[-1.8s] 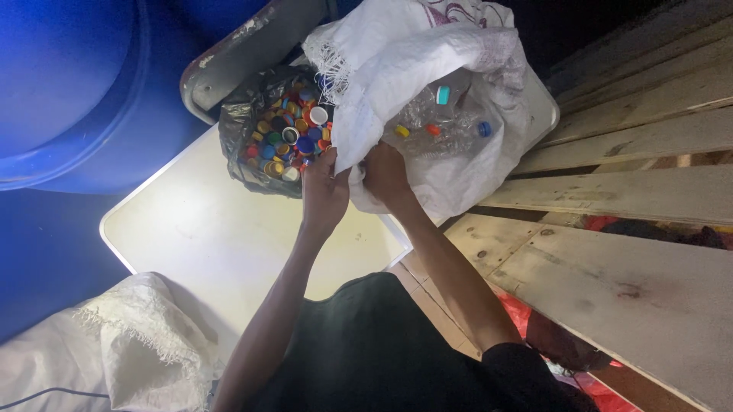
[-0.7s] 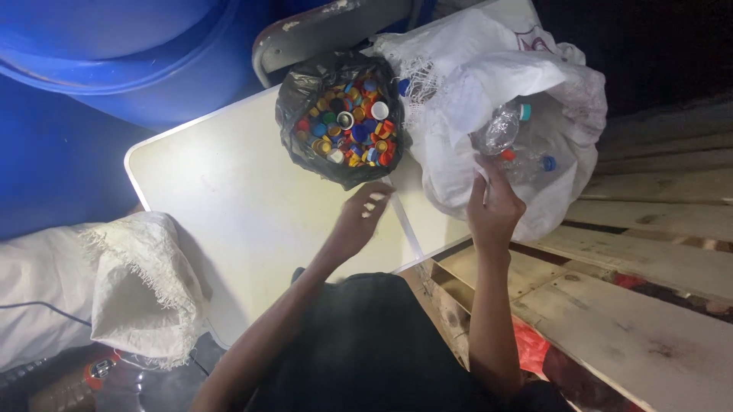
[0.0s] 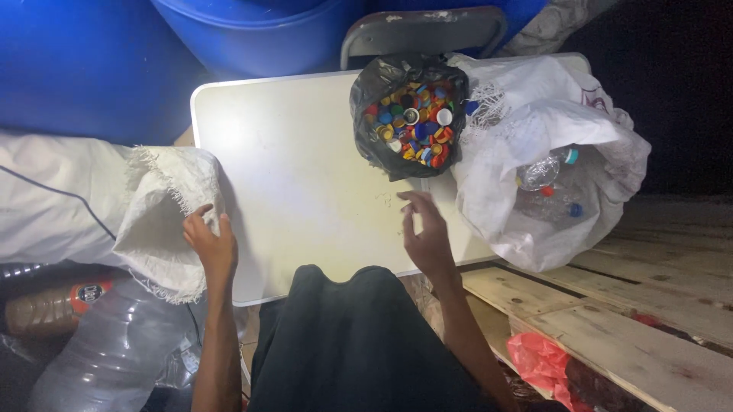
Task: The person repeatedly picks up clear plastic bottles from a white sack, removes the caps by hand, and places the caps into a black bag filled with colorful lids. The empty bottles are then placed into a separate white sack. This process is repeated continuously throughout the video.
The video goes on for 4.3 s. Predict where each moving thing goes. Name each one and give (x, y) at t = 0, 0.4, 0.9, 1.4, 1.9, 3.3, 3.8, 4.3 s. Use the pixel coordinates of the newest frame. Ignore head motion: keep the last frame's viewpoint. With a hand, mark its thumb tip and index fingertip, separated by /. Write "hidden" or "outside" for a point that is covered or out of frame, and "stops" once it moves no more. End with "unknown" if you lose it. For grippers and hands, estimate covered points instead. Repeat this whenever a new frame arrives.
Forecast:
small clear plastic bottle: hidden hidden hidden hidden hidden (278, 191) (156, 258) (172, 249)
white sack with frayed rim: (170, 223) (137, 234) (118, 243) (161, 234) (147, 228) (162, 218) stops
left hand: (225, 217)/(210, 207) (237, 236)/(216, 230) (229, 265)/(222, 257) (184, 250)/(184, 245) (206, 241)/(195, 240) (285, 209)/(282, 185) (167, 253)/(154, 261) (173, 247)/(172, 246)
right hand: (415, 207)/(410, 191) (251, 251)/(244, 238) (162, 254)/(168, 247) (189, 236)/(186, 226) (177, 247)/(169, 236) (280, 193)/(281, 173) (232, 230)/(231, 221) (156, 231)/(163, 220)

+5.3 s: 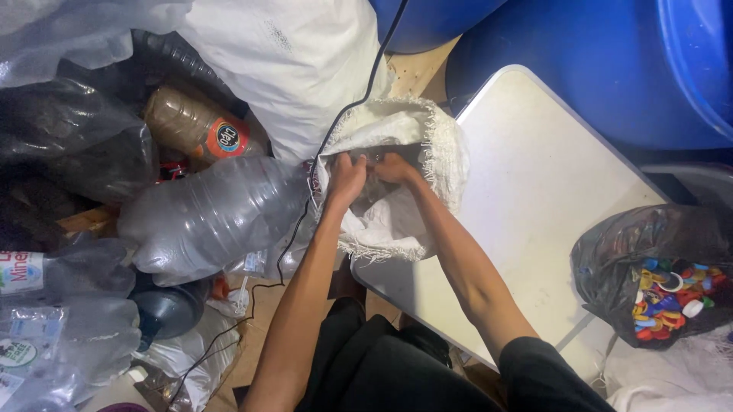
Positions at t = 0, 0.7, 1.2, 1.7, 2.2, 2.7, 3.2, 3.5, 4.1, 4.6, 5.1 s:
clear plastic bottle: hidden (461, 256) (585, 384) outside (659, 405) (657, 398) outside outside outside outside outside
red bottle cap: hidden hidden hidden hidden (640, 346) (649, 360) outside outside outside outside outside
left hand: (364, 156)/(350, 147) (451, 306)/(425, 245) (604, 391)/(616, 359) outside/(668, 406) outside/(676, 391) (690, 411)/(674, 384) outside outside outside outside outside
right hand: (368, 168)/(377, 172) (476, 255)/(462, 241) (557, 390)/(547, 353) (610, 387)/(609, 370) (639, 346)/(650, 346) (649, 361)/(654, 357) outside outside outside outside outside

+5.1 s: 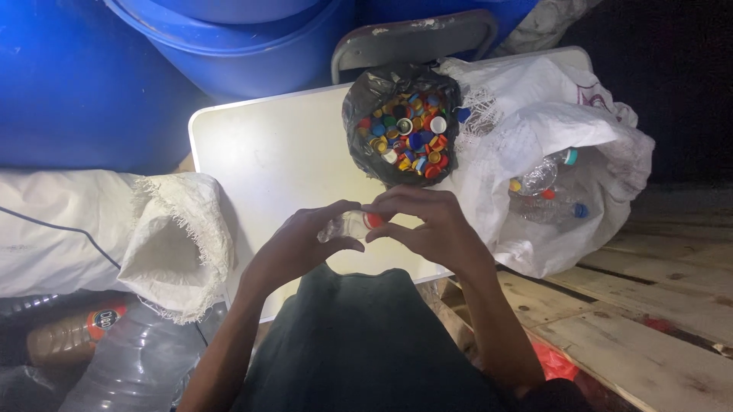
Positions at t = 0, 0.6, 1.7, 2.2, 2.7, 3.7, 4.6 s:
clear plastic bottle: (342, 228) (341, 235) (357, 231) (321, 234) (377, 207) (561, 207) (561, 168)
red bottle cap: (373, 220) (367, 225) (384, 221) (378, 187) (372, 150) (579, 160) hidden
left hand: (363, 251)/(361, 210) (353, 248)/(351, 217) (373, 244)/(365, 224) (347, 229)/(356, 203) (376, 179)/(376, 172) (509, 183)/(484, 158) (542, 117)/(541, 98)
right hand: (371, 237)/(369, 212) (364, 235)/(375, 228) (383, 221)/(390, 222) (384, 219)/(389, 231) (378, 233)/(384, 198) (548, 233)/(556, 226) (555, 184)/(568, 167)

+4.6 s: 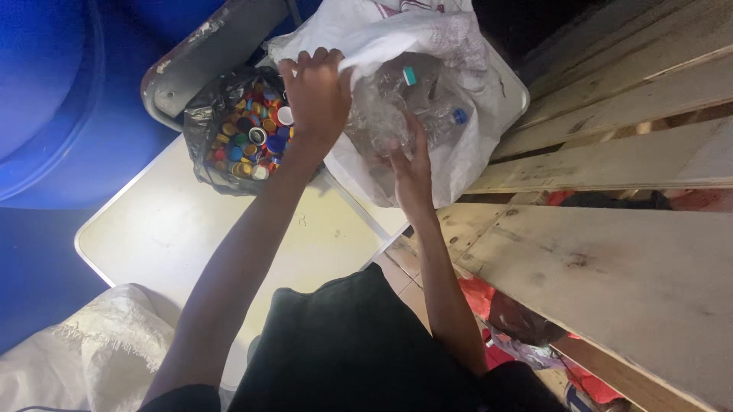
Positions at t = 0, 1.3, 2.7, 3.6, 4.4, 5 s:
clear plastic bottle: (387, 124) (373, 114) hidden hidden hidden hidden
clear plastic bottle: hidden hidden hidden hidden outside (140, 287)
white sack with frayed rim: (109, 355) (109, 355) (147, 355) (144, 357) (129, 352) (129, 352)
left hand: (353, 75)/(339, 57) (285, 128)/(287, 112) outside (133, 386)/(137, 390) outside (142, 274)/(113, 263)
right hand: (394, 141)/(409, 112) (315, 157)/(310, 138) (163, 330)/(161, 319) (208, 348)/(203, 336) outside/(44, 379) (237, 257)/(233, 248)

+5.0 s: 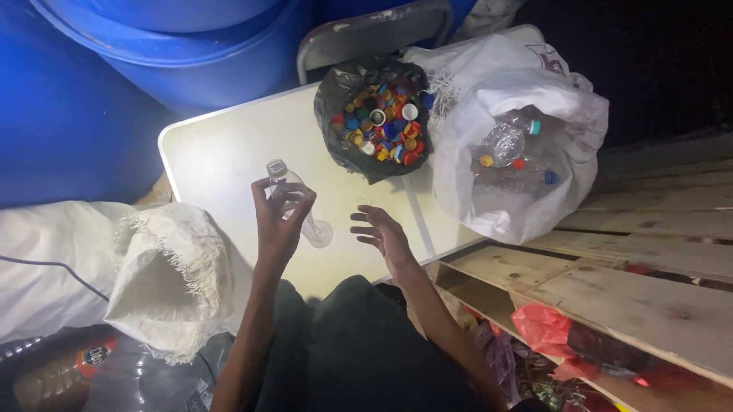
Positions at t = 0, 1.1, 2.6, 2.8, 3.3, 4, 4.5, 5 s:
clear plastic bottle: (298, 206) (339, 170) (345, 199) (348, 200) (339, 203) (363, 222) (334, 197) (370, 217)
gold bottle cap: hidden hidden (399, 186) (406, 185) (399, 183) (417, 210) (400, 189) (403, 205)
left hand: (310, 195)/(279, 178) (363, 180)/(346, 157) (385, 218)/(372, 165) (388, 220)/(375, 163) (377, 219)/(365, 167) (389, 251)/(390, 198) (379, 213)/(380, 166) (394, 239)/(389, 190)
right hand: (373, 211)/(360, 204) (413, 144)/(414, 140) (400, 181)/(407, 182) (435, 169)/(436, 193) (402, 191)/(399, 166) (412, 206)/(426, 192) (401, 169)/(409, 202) (411, 186)/(412, 200)

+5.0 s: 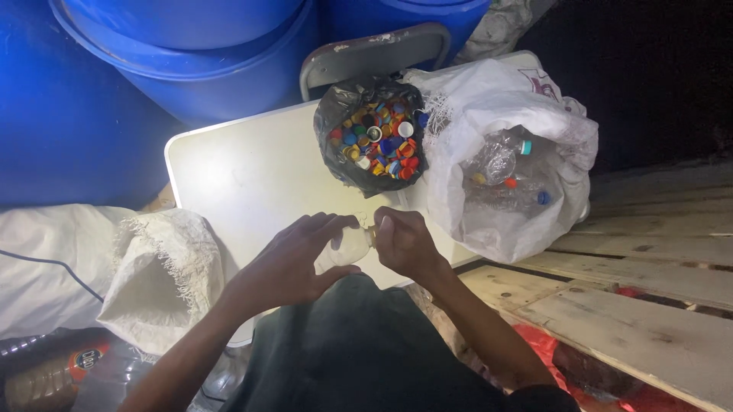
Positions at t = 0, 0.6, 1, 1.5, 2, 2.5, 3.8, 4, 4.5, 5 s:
clear plastic bottle: (334, 250) (353, 213) (408, 200) (517, 221) (497, 140) (514, 144) hidden hidden hidden hidden
gold bottle cap: (373, 236) (374, 167) (398, 146) hidden hidden hidden hidden hidden hidden hidden
white sack with purple print: (507, 158) (507, 158) (507, 158) (511, 150) (510, 138) (503, 133) stops
white sack with frayed rim: (163, 280) (163, 280) (163, 280) (163, 280) (163, 280) (163, 280) (192, 302) (186, 304) (158, 314) (155, 310)
left hand: (357, 273)/(356, 221) (381, 214)/(368, 181) (417, 185)/(417, 161) (476, 166)/(457, 143) (470, 158)/(469, 156) (466, 171)/(456, 147) (240, 331)/(240, 325) (198, 335)/(197, 334) (160, 354)/(152, 367) (166, 350)/(151, 354)
right hand: (381, 216)/(383, 230) (424, 199)/(395, 218) (425, 243)/(414, 216) (519, 245)/(546, 237) (486, 134)/(517, 123) (502, 155)/(529, 141) (213, 294)/(212, 287) (223, 297)/(223, 291) (233, 320)/(231, 311) (239, 326)/(234, 316)

